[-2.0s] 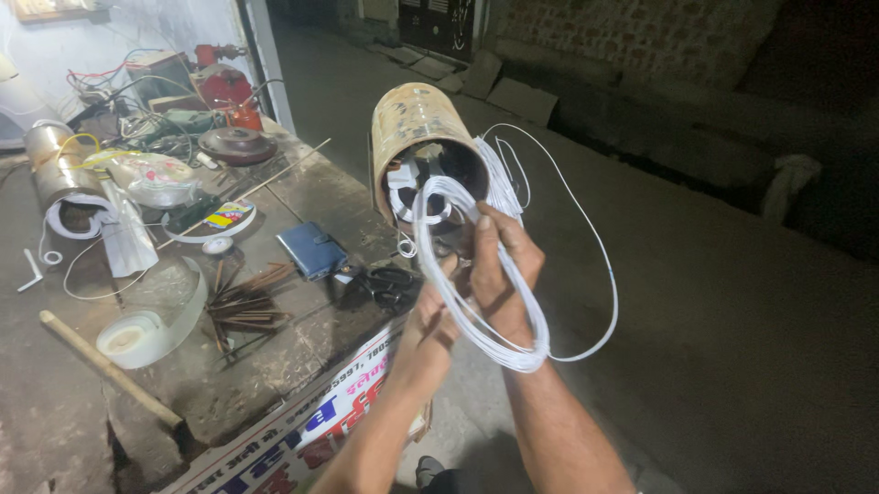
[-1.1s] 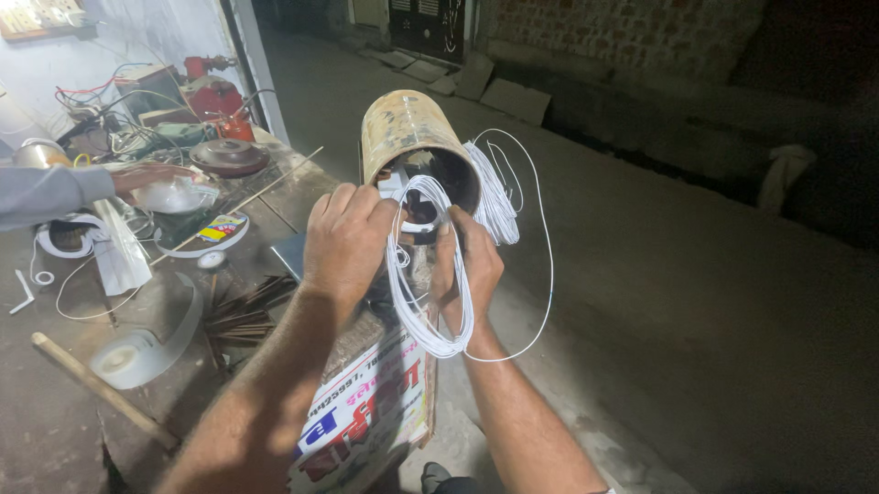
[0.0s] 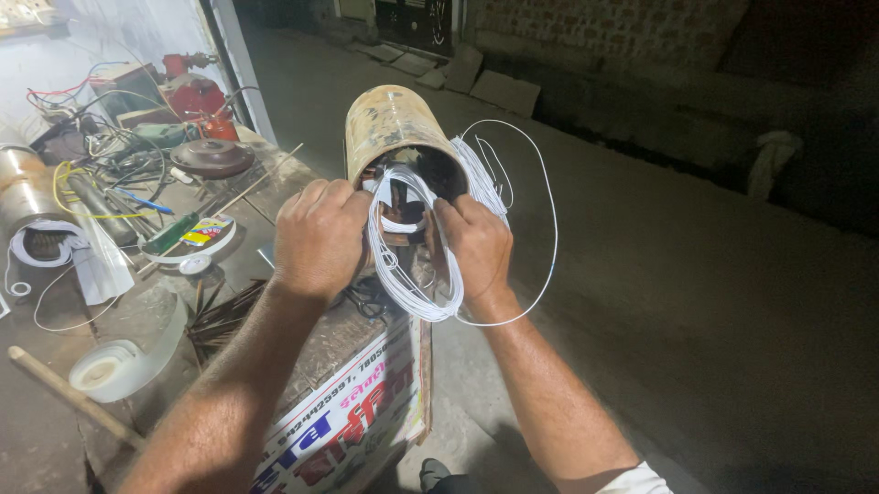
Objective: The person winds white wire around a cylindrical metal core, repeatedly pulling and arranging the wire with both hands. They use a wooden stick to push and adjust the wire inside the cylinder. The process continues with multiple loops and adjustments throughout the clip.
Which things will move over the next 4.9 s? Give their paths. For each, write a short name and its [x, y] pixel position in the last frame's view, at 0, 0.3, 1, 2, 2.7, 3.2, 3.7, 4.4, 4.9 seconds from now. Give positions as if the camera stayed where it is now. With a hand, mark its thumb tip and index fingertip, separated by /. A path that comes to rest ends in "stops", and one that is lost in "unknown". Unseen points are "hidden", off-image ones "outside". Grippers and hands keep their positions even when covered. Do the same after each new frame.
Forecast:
white wire coil: [413, 247] [408, 253] [408, 241] [413, 232] stops
left hand: [364, 213]/[364, 205] [371, 220]/[364, 211] [359, 210]/[363, 203] [367, 217]/[363, 210] [387, 223]/[361, 209] [364, 220]/[361, 212] [373, 214]/[366, 207] [391, 285]/[405, 263] [425, 291]/[412, 257]
right hand: [428, 219]/[436, 206] [422, 225]/[433, 211] [437, 230]/[436, 209] [428, 242]/[436, 219] [434, 233]/[437, 222] [427, 236]/[434, 217] [423, 244]/[439, 234] stops

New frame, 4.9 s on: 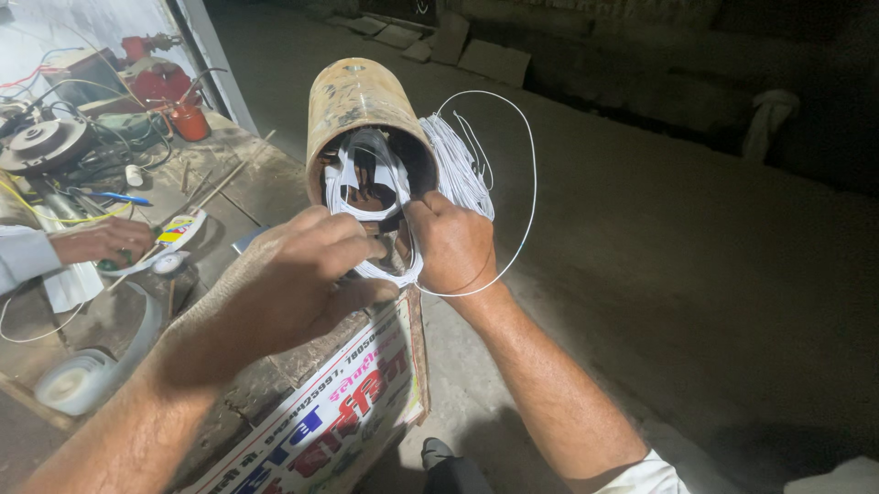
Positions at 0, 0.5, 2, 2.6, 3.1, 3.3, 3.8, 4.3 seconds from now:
white wire coil: [378, 222] [379, 225] [377, 230] [375, 234] [382, 220] [385, 219] [385, 223] [373, 204]
left hand: [391, 297]/[378, 258] [385, 285]/[384, 255] [332, 261]/[359, 236] [332, 245]/[339, 220] [334, 223]/[336, 214] [330, 224]/[335, 216] [334, 229]/[334, 223] [330, 212]/[331, 198]
right hand: [401, 237]/[413, 222] [402, 236]/[414, 221] [401, 267]/[402, 240] [411, 278]/[403, 246] [408, 246]/[411, 227] [410, 244]/[416, 225] [412, 244]/[417, 227] [406, 225]/[398, 196]

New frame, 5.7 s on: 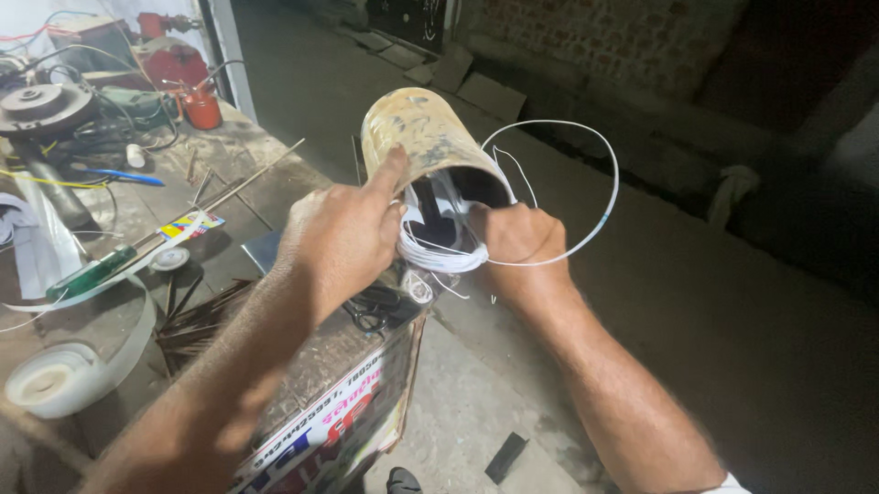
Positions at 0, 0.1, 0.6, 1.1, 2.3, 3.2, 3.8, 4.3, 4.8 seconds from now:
white wire coil: [439, 240] [443, 245] [474, 254] [453, 231] [455, 220] [457, 223] [459, 238] stops
left hand: [394, 213]/[391, 148] [396, 214]/[393, 157] [413, 266]/[426, 240] [405, 238]/[407, 230] [419, 239]/[436, 210] [401, 224]/[389, 148] [404, 265]/[391, 191] [404, 261]/[382, 190] [399, 243]/[372, 188]
right hand: [483, 237]/[483, 229] [474, 232]/[476, 226] [471, 276]/[471, 242] [483, 245]/[474, 227] [467, 238]/[469, 214] [485, 224]/[491, 206] [475, 290]/[487, 258] [475, 290]/[491, 249] [514, 236]/[512, 222]

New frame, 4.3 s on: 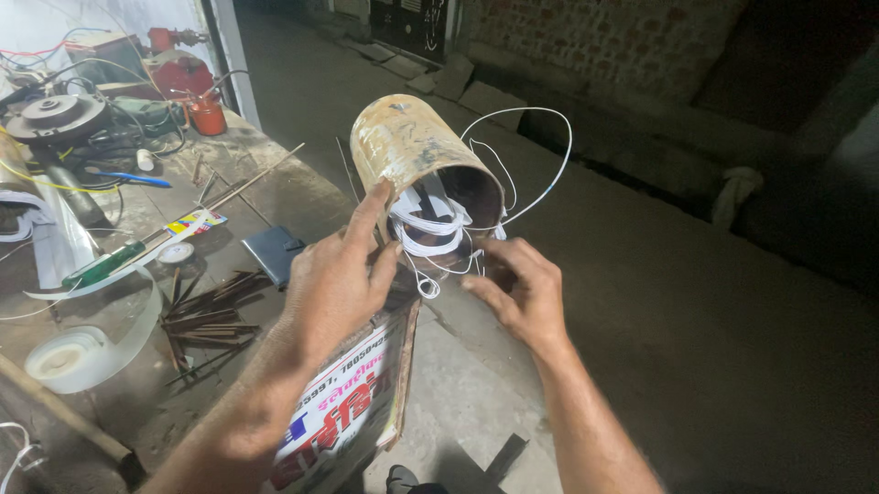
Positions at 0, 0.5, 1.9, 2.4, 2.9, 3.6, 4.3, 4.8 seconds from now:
rusty metal cylinder (motor stator): [422, 165] [436, 170] [465, 143] [424, 127] [420, 123] [414, 135] stops
white wire coil: [429, 220] [429, 220] [429, 220] [429, 220] [406, 155] [422, 177] [404, 184] [421, 186]
rusty metal swivel plate: hidden hidden [361, 183] [386, 210] [403, 220] [419, 228] stops
thin brown wedge strip: hidden hidden hidden hidden hidden hidden [169, 368] [227, 434]
left hand: [396, 249]/[377, 181] [391, 230]/[367, 178] [391, 231]/[387, 208] [479, 256]/[465, 244] [493, 295]/[479, 277] [464, 332]/[464, 308] [192, 362]/[187, 341] [236, 430]/[230, 417]
right hand: [465, 278]/[481, 239] [506, 229]/[504, 216] [482, 162]/[493, 144] [457, 141]/[456, 110] [415, 171]/[430, 143] [422, 208]/[419, 193] [410, 209]/[418, 186] [426, 228]/[448, 176]

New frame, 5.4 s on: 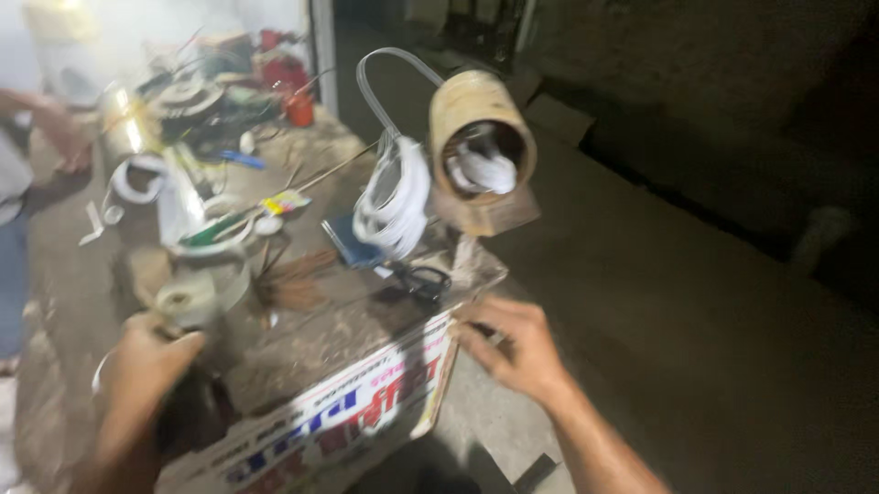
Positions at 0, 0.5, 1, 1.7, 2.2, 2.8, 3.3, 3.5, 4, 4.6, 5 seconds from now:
thick wooden stick: [154, 309] [459, 296] [738, 328] [596, 250] [597, 263] [551, 216] [548, 224] [546, 233] [608, 281] [557, 247] [540, 247]
left hand: [193, 343]/[167, 332] [460, 382]/[456, 369] [486, 224]/[489, 162] [470, 188]/[472, 185] [480, 165]/[426, 114] [455, 179]/[443, 125] [465, 170]/[449, 124] [463, 171]/[448, 122] [445, 172]/[441, 119] stops
right hand: [458, 336]/[458, 317] [458, 309]/[450, 270] [694, 279]/[677, 264] [607, 221]/[574, 219] [622, 247]/[586, 222] [565, 187]/[549, 171] [564, 192]/[543, 189] [563, 207]/[545, 202] [620, 242]/[598, 224] [581, 208]/[572, 193] [553, 213]/[544, 199]

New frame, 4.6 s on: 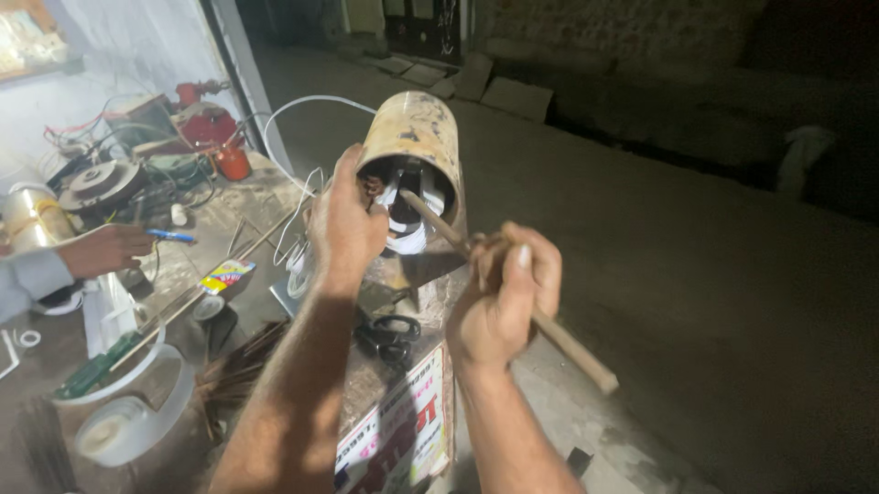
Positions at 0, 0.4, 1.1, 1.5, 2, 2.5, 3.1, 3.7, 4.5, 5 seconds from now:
rusty metal cylinder (motor stator): [411, 161] [411, 153] [400, 151] [396, 156] [398, 163] [398, 163] [391, 171] [407, 193] [381, 203] [381, 203]
thick wooden stick: [508, 290] [489, 288] [462, 233] [453, 275] [619, 343] [531, 283] [654, 337] [671, 394] [528, 321] [481, 318]
left hand: [377, 206]/[356, 144] [376, 205]/[354, 142] [374, 202]/[349, 141] [378, 205]/[351, 142] [378, 198]/[322, 151] [373, 208]/[347, 194] [342, 204]/[358, 152] [367, 243]/[363, 212] [413, 286]/[402, 274] [413, 293]/[397, 290]
right hand: [525, 247]/[510, 229] [493, 253]/[480, 237] [452, 181]/[439, 170] [460, 235]/[442, 225] [632, 297]/[595, 283] [526, 241]/[499, 231] [660, 304]/[605, 291] [715, 390]/[657, 365] [504, 272]/[467, 265] [460, 273]/[429, 263]

